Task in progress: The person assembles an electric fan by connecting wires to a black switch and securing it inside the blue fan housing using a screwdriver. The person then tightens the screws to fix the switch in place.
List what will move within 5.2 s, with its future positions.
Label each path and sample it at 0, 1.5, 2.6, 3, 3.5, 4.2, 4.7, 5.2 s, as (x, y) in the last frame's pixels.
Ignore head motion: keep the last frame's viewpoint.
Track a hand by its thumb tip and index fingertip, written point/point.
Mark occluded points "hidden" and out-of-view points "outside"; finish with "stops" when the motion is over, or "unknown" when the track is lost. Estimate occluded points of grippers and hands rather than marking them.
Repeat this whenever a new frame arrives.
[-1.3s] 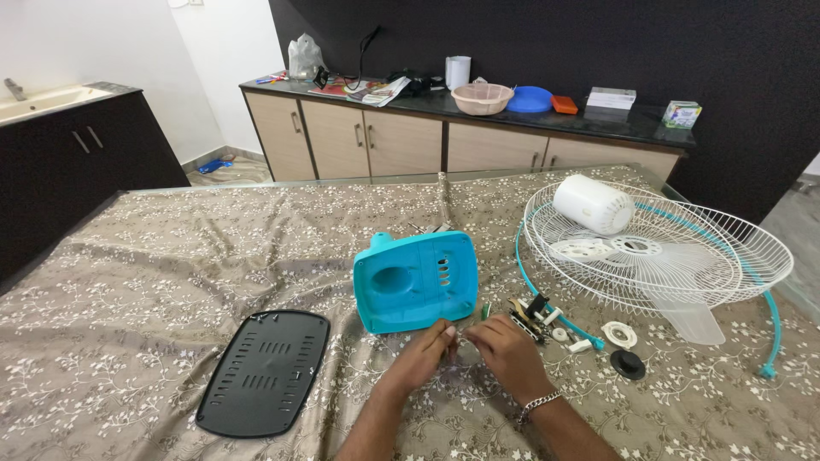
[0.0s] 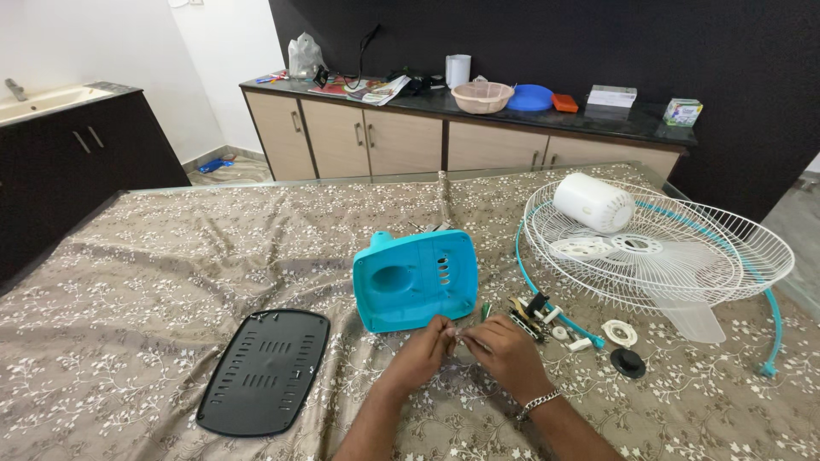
white cylindrical capacitor with wires: (460, 334) (462, 329) (461, 334) (459, 334) (460, 333) (483, 362) (457, 335) (463, 336)

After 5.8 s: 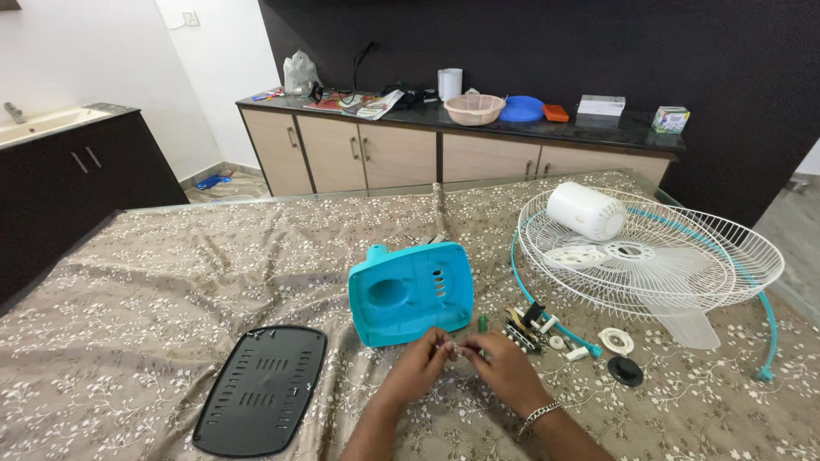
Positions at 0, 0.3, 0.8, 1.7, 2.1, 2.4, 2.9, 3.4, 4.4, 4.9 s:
white cylindrical capacitor with wires: (459, 350) (488, 357) (509, 335) (443, 338) (441, 336) (441, 335) (449, 331) (476, 320) (484, 337) (493, 334)
black switch with white push buttons: (521, 337) (521, 337) (518, 334) (514, 331) (508, 335) (498, 324) (451, 366) (453, 362) (451, 332) (451, 337)
left hand: (450, 344)/(449, 348) (438, 331)/(437, 318) (463, 357)/(454, 337) (450, 339)/(445, 328) (449, 337)/(444, 326) (443, 331)/(436, 322) (438, 328)/(440, 323) (465, 370)/(444, 317) (452, 362)/(441, 310) (442, 336)/(444, 335)
right hand: (462, 350)/(463, 345) (476, 322)/(471, 321) (521, 304)/(519, 278) (504, 337)/(521, 332) (509, 330)/(517, 330) (505, 317)/(510, 322) (460, 349)/(461, 316) (474, 333)/(476, 314) (463, 350)/(466, 332) (470, 340)/(471, 335)

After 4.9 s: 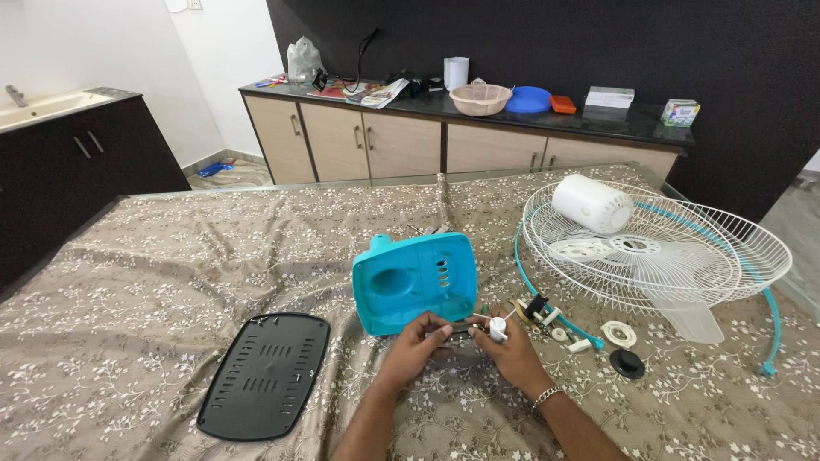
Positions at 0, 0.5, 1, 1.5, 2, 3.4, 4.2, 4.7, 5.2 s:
white cylindrical capacitor with wires: (497, 329) (500, 321) (498, 327) (494, 333) (488, 357) (491, 347) (495, 343) (489, 353) (484, 362)
black switch with white push buttons: (455, 330) (440, 325) (428, 313) (433, 315) (441, 322) (451, 323) (448, 322) (462, 321) (470, 321)
left hand: (446, 329)/(447, 328) (451, 336)/(447, 308) (435, 320)/(427, 298) (442, 321)/(431, 296) (445, 330)/(439, 299) (446, 322)/(434, 288) (446, 327)/(432, 295) (446, 325)/(434, 310) (461, 343)/(465, 328)
right hand: (474, 335)/(475, 329) (483, 316)/(485, 321) (486, 316)/(477, 327) (476, 324)/(474, 327) (471, 331)/(465, 326) (463, 343)/(463, 329) (473, 330)/(498, 298) (468, 335)/(461, 328) (480, 331)/(470, 316)

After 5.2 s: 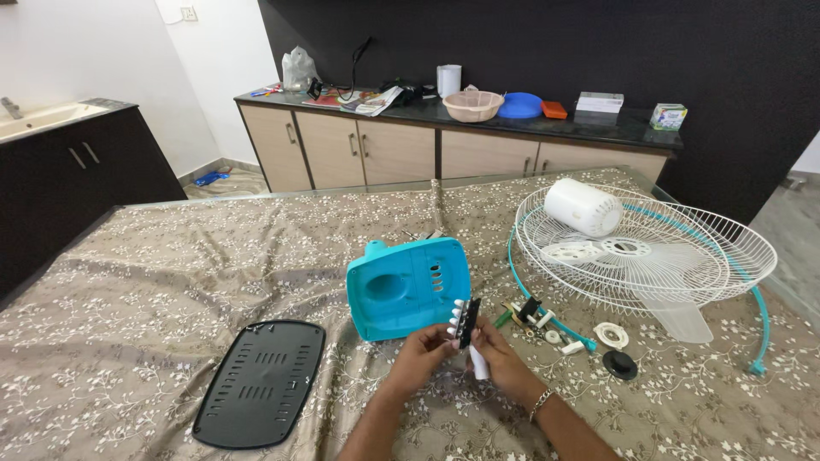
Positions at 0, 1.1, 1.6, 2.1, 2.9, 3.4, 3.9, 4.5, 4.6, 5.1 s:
white cylindrical capacitor with wires: (479, 364) (472, 352) (430, 333) stops
black switch with white push buttons: (465, 323) (486, 307) (486, 301) (484, 316) (473, 324) stops
left hand: (456, 345)/(461, 331) (474, 371)/(469, 333) (437, 335)/(424, 310) (447, 335)/(453, 327) stops
right hand: (475, 332)/(465, 318) (494, 325)/(486, 304) (501, 311)/(487, 305) (497, 308)/(477, 305) (478, 321)/(470, 311) stops

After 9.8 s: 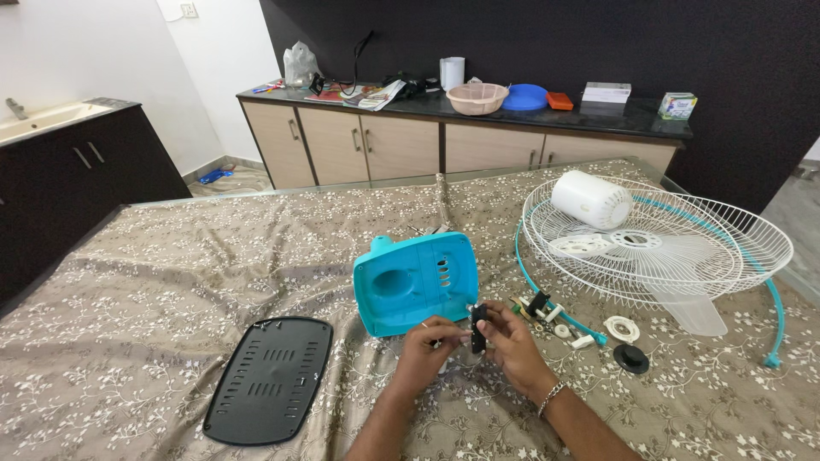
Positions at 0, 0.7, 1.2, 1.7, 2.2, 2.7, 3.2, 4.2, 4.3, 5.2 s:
white cylindrical capacitor with wires: (437, 343) (444, 361) (443, 364) (440, 345) (444, 362) (444, 361) (444, 363) (442, 341) stops
left hand: (461, 343)/(467, 333) (463, 336)/(464, 332) (464, 334)/(464, 335) (468, 337)/(466, 337) (462, 331)/(466, 334) (463, 332)/(462, 330) (466, 337)/(467, 329) (466, 341)/(465, 335) (466, 342)/(466, 332) (460, 336)/(441, 308)

